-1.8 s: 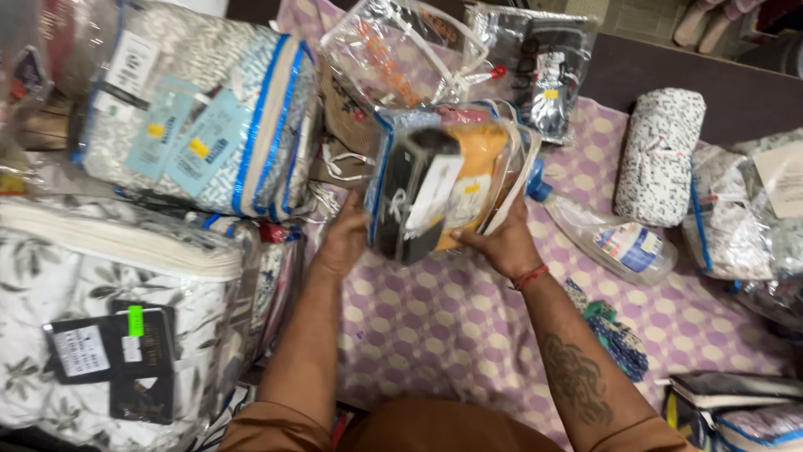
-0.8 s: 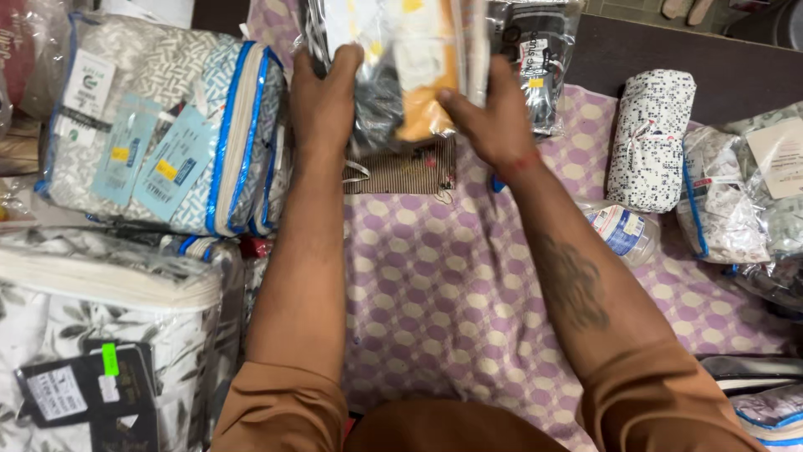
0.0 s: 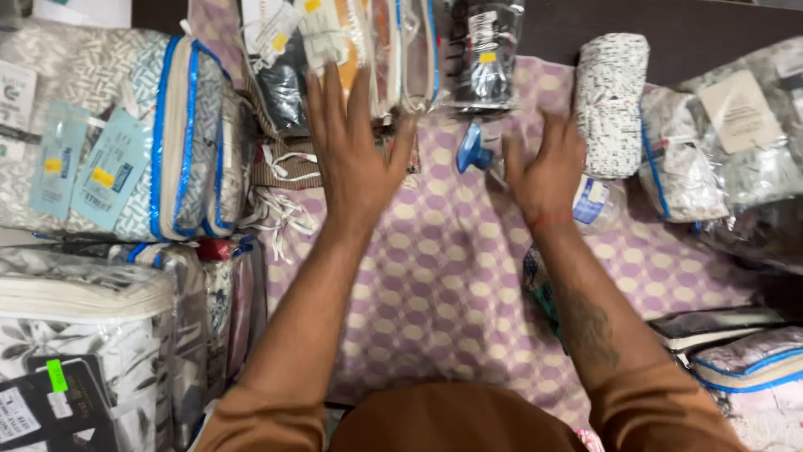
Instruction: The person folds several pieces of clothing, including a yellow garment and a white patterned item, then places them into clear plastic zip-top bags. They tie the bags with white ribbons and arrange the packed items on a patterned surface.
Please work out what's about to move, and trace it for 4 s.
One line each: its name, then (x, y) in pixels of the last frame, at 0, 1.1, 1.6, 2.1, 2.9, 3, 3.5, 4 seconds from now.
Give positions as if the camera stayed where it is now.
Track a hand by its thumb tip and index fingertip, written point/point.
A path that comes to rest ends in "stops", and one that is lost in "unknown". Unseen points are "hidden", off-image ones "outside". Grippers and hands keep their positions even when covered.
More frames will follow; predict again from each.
bundle of zip bags with yellow, black and other garments: (341, 60) (341, 60) (341, 60) (341, 60) (329, 111) (334, 114) (354, 129) (354, 129)
rolled white patterned garment: (610, 105) (494, 276) (465, 319) (510, 269) (565, 283) (563, 286) (562, 293) (545, 298)
clear zip bag with black garment: (477, 53) (477, 53) (477, 53) (477, 53) (477, 53) (477, 53) (477, 74) (429, 362)
left hand: (413, 131)/(368, 77) (502, 357)/(480, 265) (462, 377)/(456, 278) (494, 265)/(471, 231) (387, 100)/(370, 82) (398, 107)/(401, 82) (471, 106)/(474, 86) (442, 371)/(436, 343)
right hand: (497, 149)/(535, 108) (544, 305)/(504, 282) (488, 375)/(500, 322) (525, 276)/(510, 248) (585, 290)/(548, 270) (581, 289)/(548, 269) (574, 305)/(550, 281) (563, 301)/(534, 277)

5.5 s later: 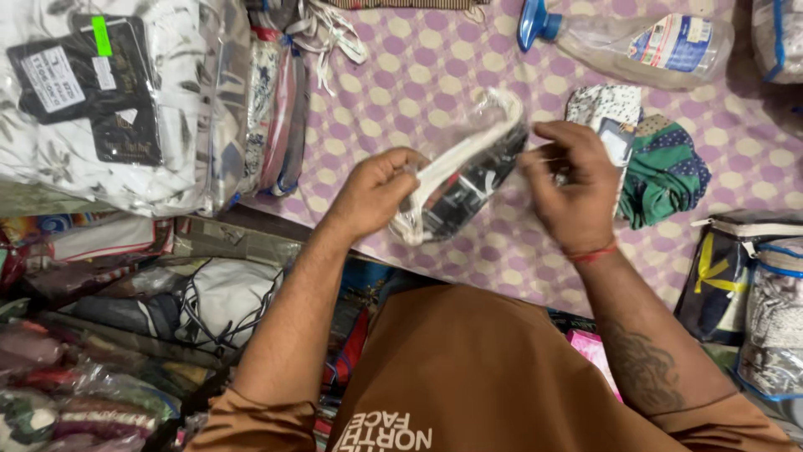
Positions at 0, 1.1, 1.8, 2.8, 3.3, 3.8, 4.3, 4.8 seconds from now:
rolled white patterned garment: (605, 132) (605, 132) (605, 132) (572, 158) (619, 189) (574, 197) (606, 158) (606, 158)
clear zip bag with black garment: (462, 169) (473, 119) (433, 161) (450, 112) (447, 147) (430, 154) (427, 157) (451, 139)
left hand: (415, 176)/(432, 166) (446, 199)/(443, 179) (353, 161)/(367, 147) (516, 126)/(466, 75) (465, 196)/(470, 189) (440, 193)/(453, 166) (377, 114)/(400, 109) (402, 105)/(338, 92)
right hand: (529, 155)/(553, 123) (493, 198)/(496, 190) (551, 87)/(555, 82) (541, 177)/(619, 145) (659, 212)/(587, 179) (570, 204)/(571, 158) (492, 174)/(540, 86) (472, 180)/(481, 187)

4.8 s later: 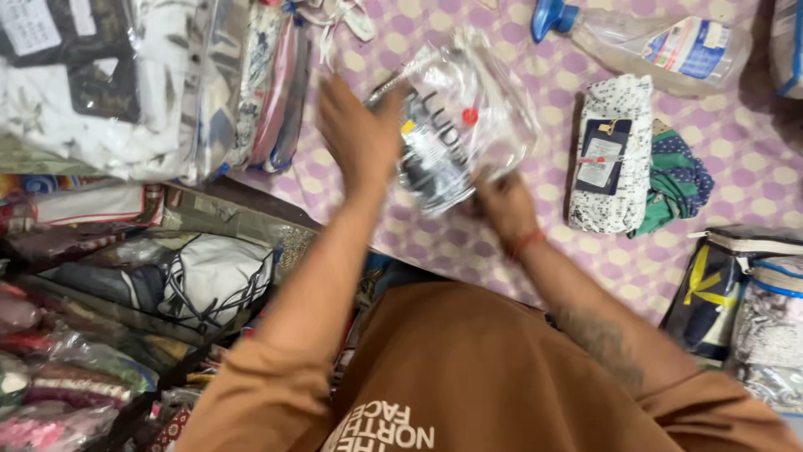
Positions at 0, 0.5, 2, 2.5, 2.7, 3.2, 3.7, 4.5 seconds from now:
rolled white patterned garment: (611, 153) (617, 145) (466, 180) (433, 153) (419, 131) (415, 139) (414, 114) (412, 77)
clear zip bag with black garment: (454, 123) (454, 137) (412, 148) (413, 139) (402, 123) (417, 133) (531, 76) (401, 75)
left hand: (405, 83)/(339, 64) (488, 159)/(456, 105) (418, 237)/(420, 188) (423, 229)/(404, 180) (446, 229)/(445, 176) (425, 127)/(414, 50) (472, 93)/(457, 54) (420, 179)/(414, 143)
right hand: (473, 167)/(482, 176) (584, 172)/(652, 149) (465, 177)/(474, 153) (425, 196)/(421, 192) (416, 190)/(422, 163) (471, 117)/(440, 122) (551, 97)/(601, 53) (498, 158)/(516, 124)

